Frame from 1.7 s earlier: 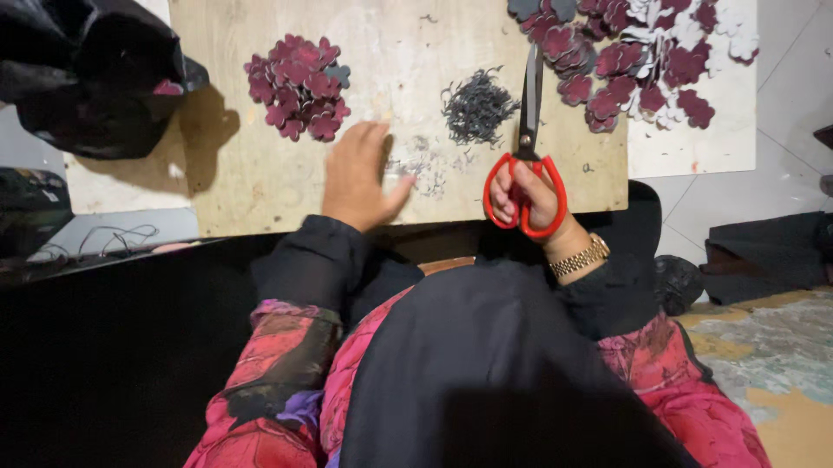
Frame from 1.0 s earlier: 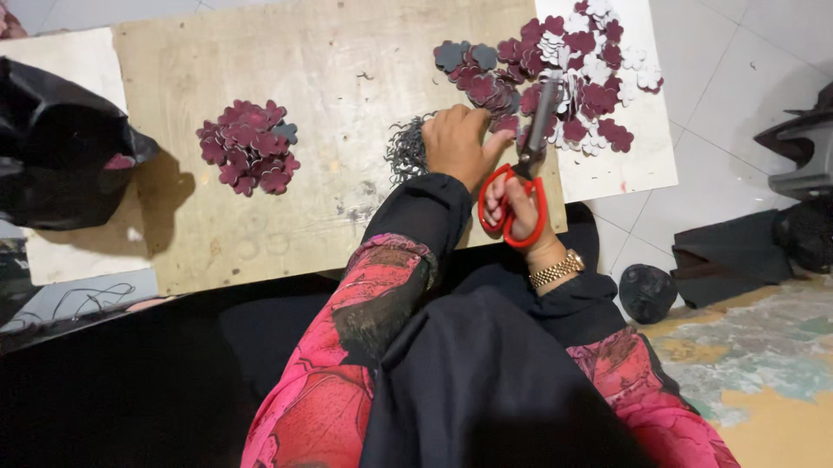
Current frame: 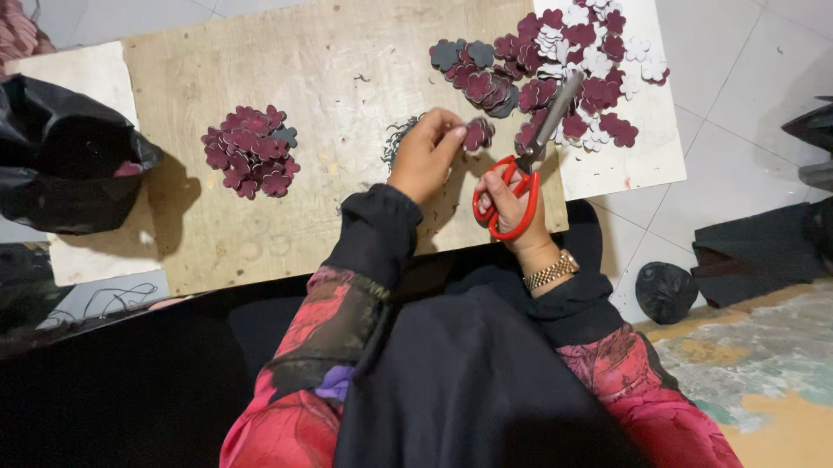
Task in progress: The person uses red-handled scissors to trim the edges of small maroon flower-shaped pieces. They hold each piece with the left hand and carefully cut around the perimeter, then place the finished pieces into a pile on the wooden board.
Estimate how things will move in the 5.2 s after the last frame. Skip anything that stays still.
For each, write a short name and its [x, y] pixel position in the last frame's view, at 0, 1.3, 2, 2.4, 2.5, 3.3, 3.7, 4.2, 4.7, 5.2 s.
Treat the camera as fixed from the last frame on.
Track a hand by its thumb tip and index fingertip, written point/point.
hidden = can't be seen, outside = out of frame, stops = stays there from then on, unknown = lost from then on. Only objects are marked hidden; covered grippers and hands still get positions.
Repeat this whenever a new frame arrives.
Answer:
red-handled scissors: [531, 153] [498, 142] [445, 224] [436, 227] [435, 229] [437, 225] [433, 229] [429, 233] [429, 232] [428, 241]
maroon flower-shaped piece: [478, 134] [439, 170] [401, 182] [395, 180] [397, 180] [406, 179] [399, 184] [390, 183] [387, 183] [401, 203]
left hand: [471, 120]/[471, 119] [432, 178]/[430, 159] [394, 182]/[390, 169] [399, 186]/[387, 161] [400, 187]/[383, 159] [408, 187]/[388, 161] [401, 189]/[380, 157] [392, 189]/[369, 151] [389, 187]/[358, 148] [399, 203]/[378, 169]
right hand: [484, 156]/[480, 171] [456, 174]/[462, 169] [435, 267]/[420, 237] [425, 270]/[412, 240] [427, 267]/[410, 237] [439, 255]/[423, 250] [437, 261]/[427, 259] [437, 264]/[430, 267] [431, 261]/[431, 267] [433, 276]/[420, 268]

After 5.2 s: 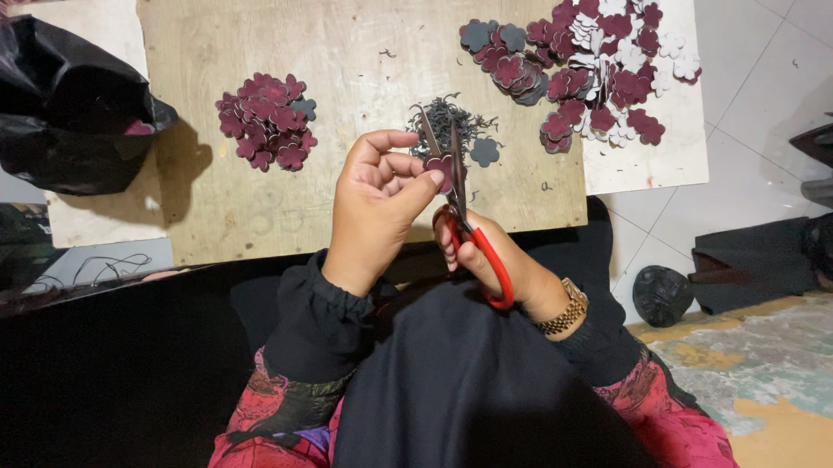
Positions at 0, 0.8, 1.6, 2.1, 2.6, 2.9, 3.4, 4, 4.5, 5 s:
maroon flower-shaped piece: [440, 173] [451, 178] [455, 185] [453, 179] [442, 188] [440, 190] [441, 190] [431, 192] [422, 190] [403, 179]
left hand: [434, 175]/[414, 139] [444, 185]/[438, 176] [447, 190]/[441, 198] [447, 186]/[446, 185] [437, 187]/[434, 182] [429, 191]/[429, 190] [428, 189]/[428, 191] [424, 188]/[421, 183] [414, 186]/[413, 179] [405, 184]/[410, 171]
right hand: [469, 252]/[447, 246] [486, 251]/[441, 241] [480, 248]/[439, 233] [469, 237]/[436, 226] [453, 245]/[432, 236] [456, 255]/[424, 242] [458, 252]/[431, 240] [455, 252]/[439, 245] [446, 243]/[444, 249] [449, 253]/[426, 242]

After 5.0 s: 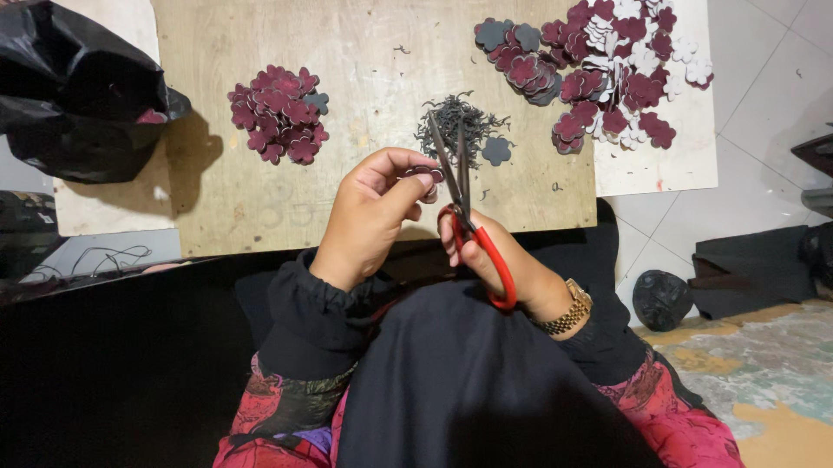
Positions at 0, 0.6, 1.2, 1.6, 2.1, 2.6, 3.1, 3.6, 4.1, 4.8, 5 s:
maroon flower-shaped piece: [424, 175] [421, 177] [427, 176] [428, 171] [421, 172] [414, 176] [427, 181] [440, 188] [442, 185] [449, 194] [450, 191]
left hand: [426, 181]/[431, 168] [427, 181]/[413, 146] [430, 177]/[409, 163] [426, 171]/[418, 161] [421, 175]/[399, 148] [413, 180]/[387, 149] [420, 182]/[396, 152] [434, 192]/[424, 174] [437, 183]/[434, 177] [440, 196]/[433, 195] [441, 195]/[435, 194]
right hand: [470, 251]/[442, 240] [462, 253]/[438, 237] [457, 252]/[439, 236] [461, 244]/[446, 242] [462, 249]/[451, 252] [448, 242]/[451, 253] [461, 255]/[450, 253] [472, 255]/[437, 240] stops

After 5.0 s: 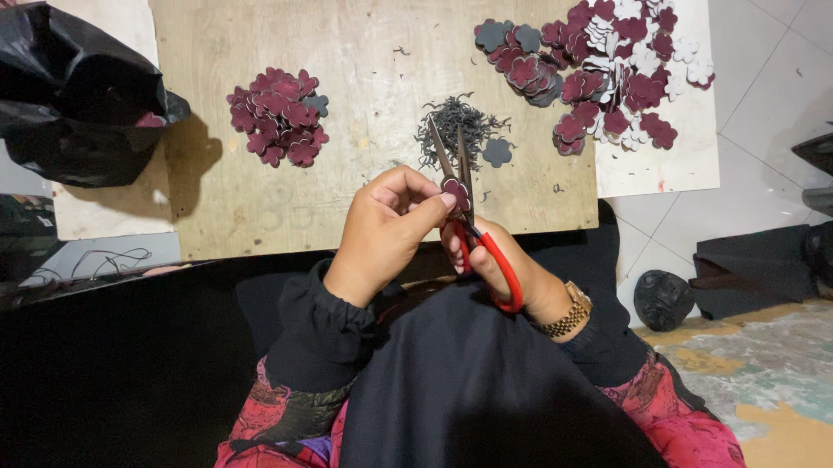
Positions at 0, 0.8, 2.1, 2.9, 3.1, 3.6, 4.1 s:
maroon flower-shaped piece: [454, 196] [445, 192] [433, 194] [418, 186] [417, 178] [412, 171] [411, 169]
left hand: [446, 200]/[439, 199] [434, 188]/[436, 187] [432, 191]/[429, 182] [427, 187]/[416, 169] [424, 186]/[414, 164] [413, 177]/[406, 162] [415, 181]/[401, 158]
right hand: [480, 256]/[452, 249] [475, 250]/[463, 255] [461, 264]/[449, 252] [467, 253]/[458, 257] [464, 249]/[457, 255] [455, 245]/[452, 253] [452, 248]/[453, 258]

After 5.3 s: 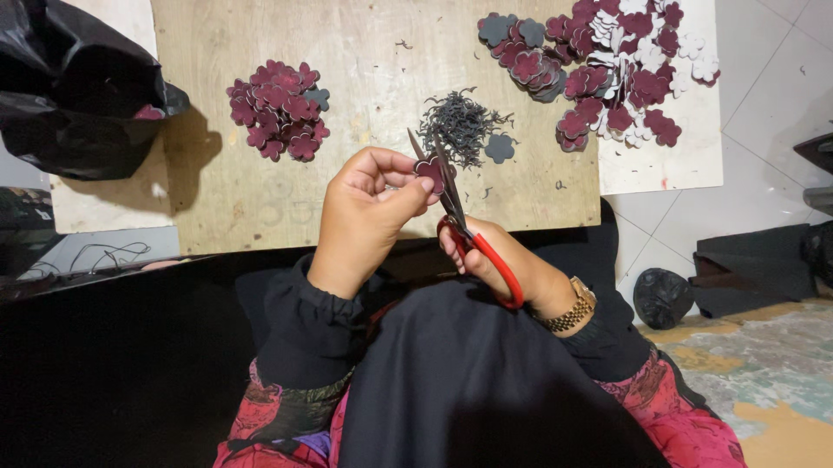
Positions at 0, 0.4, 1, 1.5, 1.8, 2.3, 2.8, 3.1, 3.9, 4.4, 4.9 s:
red-handled scissors: [458, 220] [455, 221] [448, 220] [454, 220] [462, 222] [469, 220] [470, 211] [471, 209] [462, 213] stops
maroon flower-shaped piece: [429, 175] [425, 178] [416, 185] [430, 188] [440, 187] [450, 192] [455, 185] [451, 182] [431, 181] [430, 182] [411, 172]
left hand: [424, 184]/[415, 169] [426, 188]/[412, 163] [416, 191]/[386, 166] [423, 191]/[410, 178] [432, 195]/[426, 189] [448, 196]/[445, 201] [451, 191]/[446, 198] [446, 187]/[445, 181] [428, 180]/[426, 175] [423, 177]/[421, 176] [410, 172]/[409, 164]
right hand: [474, 259]/[449, 254] [470, 259]/[445, 255] [463, 260]/[452, 258] [471, 266]/[446, 258] [480, 260]/[442, 246] [484, 255]/[452, 244] [478, 247]/[455, 239] [479, 244]/[461, 244] [465, 244]/[459, 251] [455, 235]/[456, 248] [458, 246]/[451, 251]

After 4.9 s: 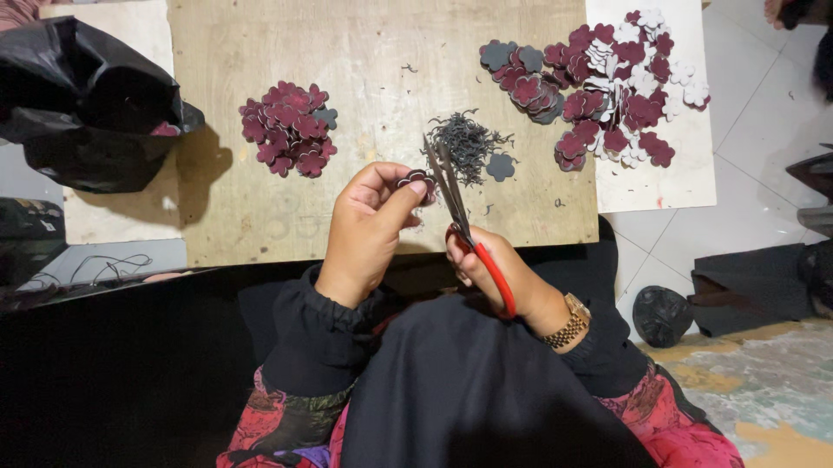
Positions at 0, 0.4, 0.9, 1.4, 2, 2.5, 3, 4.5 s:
maroon flower-shaped piece: [418, 186] [430, 196] [433, 196] [427, 188] [424, 188] [428, 188] [427, 194] [448, 202]
left hand: [417, 186]/[416, 178] [433, 198]/[428, 188] [434, 199]/[431, 189] [426, 190]/[421, 179] [426, 189]/[403, 161] [424, 189]/[401, 160] [424, 196]/[398, 167] [443, 203]/[436, 192]

